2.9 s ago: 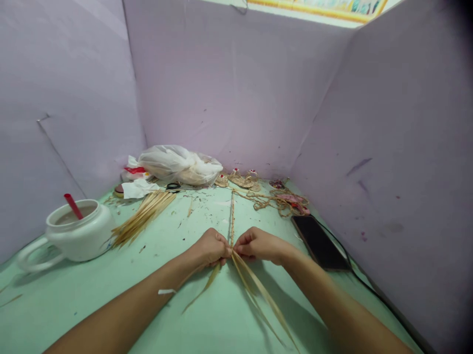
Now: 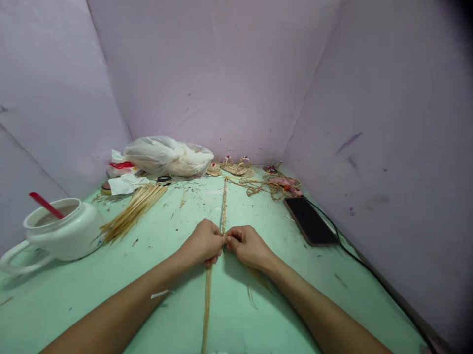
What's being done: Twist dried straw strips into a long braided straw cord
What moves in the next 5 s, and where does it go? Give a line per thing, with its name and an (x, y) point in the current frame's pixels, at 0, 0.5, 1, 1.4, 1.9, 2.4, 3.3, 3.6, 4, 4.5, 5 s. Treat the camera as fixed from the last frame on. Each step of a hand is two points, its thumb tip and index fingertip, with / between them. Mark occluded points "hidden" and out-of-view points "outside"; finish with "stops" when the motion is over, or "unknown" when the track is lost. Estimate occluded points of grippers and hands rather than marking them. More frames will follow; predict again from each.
left hand: (224, 243)/(222, 250) (221, 245)/(221, 248) (226, 243)/(222, 245) (224, 244)/(220, 247) (221, 245)/(218, 251) (229, 274)/(237, 261) (224, 247)/(219, 247) (222, 249)/(220, 248) (224, 247)/(223, 248) (223, 249)/(223, 252) (224, 254)/(223, 261)
right hand: (227, 241)/(228, 249) (232, 244)/(232, 250) (230, 232)/(233, 241) (228, 240)/(232, 243) (229, 243)/(231, 244) (226, 243)/(229, 243) (230, 242)/(234, 250) (232, 247)/(234, 256) (226, 251)/(232, 260) (223, 246)/(226, 254) (229, 244)/(228, 245)

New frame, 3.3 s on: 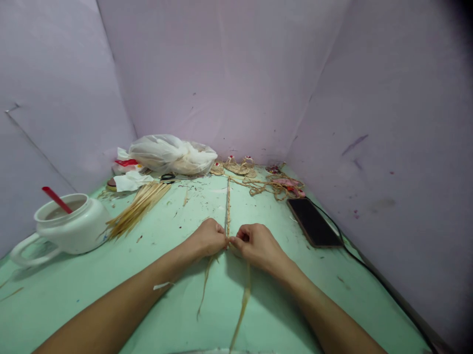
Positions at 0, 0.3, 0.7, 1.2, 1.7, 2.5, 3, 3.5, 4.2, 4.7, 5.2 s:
left hand: (227, 245)/(221, 246) (225, 247)/(223, 247) (227, 246)/(226, 246) (226, 247)/(225, 250) (227, 252)/(225, 259) (222, 251)/(222, 254) (224, 250)/(223, 255) (227, 247)/(225, 250) (221, 250)/(220, 256) (229, 262)/(229, 264) (233, 240)/(230, 248)
right hand: (233, 241)/(237, 248) (235, 246)/(237, 254) (229, 249)/(235, 259) (226, 245)/(228, 253) (232, 242)/(231, 243) (228, 247)/(228, 252) (230, 261)/(226, 270) (226, 243)/(229, 243) (230, 248)/(230, 250) (230, 248)/(229, 246) (223, 245)/(229, 248)

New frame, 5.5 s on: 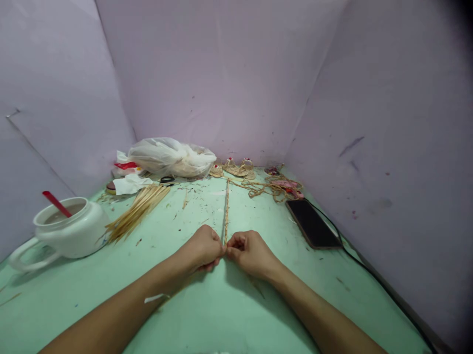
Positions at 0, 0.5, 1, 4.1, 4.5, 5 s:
braided straw cord: (225, 221) (228, 223) (229, 222) hidden (195, 185) (208, 165)
right hand: (227, 252)/(226, 255) (234, 260)/(231, 266) (240, 233)/(241, 239) (258, 161)/(256, 165) (218, 199)/(214, 195) (212, 174)/(210, 177)

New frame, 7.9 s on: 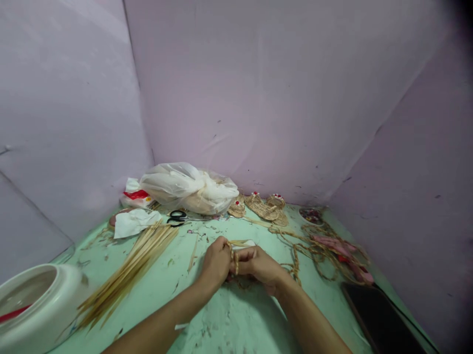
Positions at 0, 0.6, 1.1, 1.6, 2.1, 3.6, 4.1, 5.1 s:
braided straw cord: (235, 261) (247, 248) (251, 231) (251, 232) (252, 232) (264, 273) (266, 269) (279, 241)
left hand: (227, 248)/(228, 252) (239, 255)/(238, 261) (244, 237)/(245, 241) (247, 237)/(244, 238) (246, 242)/(244, 246) (244, 242)/(245, 246) (248, 240)/(243, 239) (248, 239)/(243, 237)
right hand: (230, 268)/(235, 272) (253, 242)/(253, 241) (255, 222)/(256, 222) (254, 223)/(253, 225) (257, 245)/(257, 247) (300, 352)/outside (260, 240)/(253, 234) (310, 255)/(311, 246)

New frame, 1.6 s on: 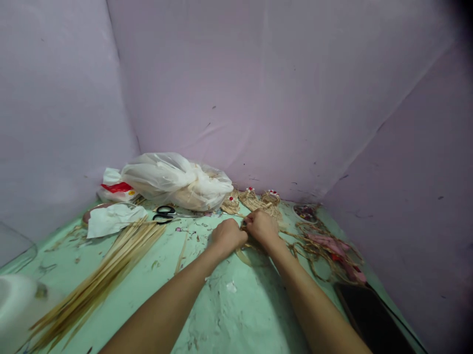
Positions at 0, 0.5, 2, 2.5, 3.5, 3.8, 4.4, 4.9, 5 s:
braided straw cord: (245, 230) (246, 230) (257, 275) (260, 272) (274, 240) (275, 220) (254, 235) (280, 241) (279, 242)
left hand: (241, 236)/(237, 236) (239, 242)/(236, 245) (237, 241)/(238, 246) (242, 239)/(237, 239) stops
right hand: (248, 221)/(247, 223) (251, 245)/(251, 246) outside (254, 240)/(247, 234) (305, 254)/(306, 245) (314, 203)/(311, 194) (265, 233)/(255, 228) (242, 235)/(243, 229) (240, 236)/(240, 230)

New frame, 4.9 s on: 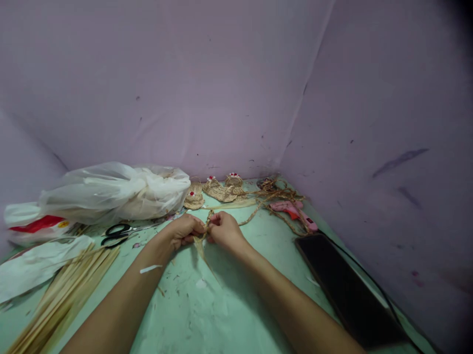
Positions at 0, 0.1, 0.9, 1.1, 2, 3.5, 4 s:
left hand: (206, 230)/(199, 230) (207, 230)/(200, 231) (205, 233)/(201, 236) (201, 234)/(197, 236) (99, 237)/(101, 238) (112, 241)/(118, 243) (201, 238)/(205, 241)
right hand: (207, 228)/(208, 222) (205, 230)/(205, 224) (210, 232)/(213, 233) (211, 232)/(213, 233) (210, 232)/(215, 236) (212, 232)/(213, 234) (211, 233)/(209, 232)

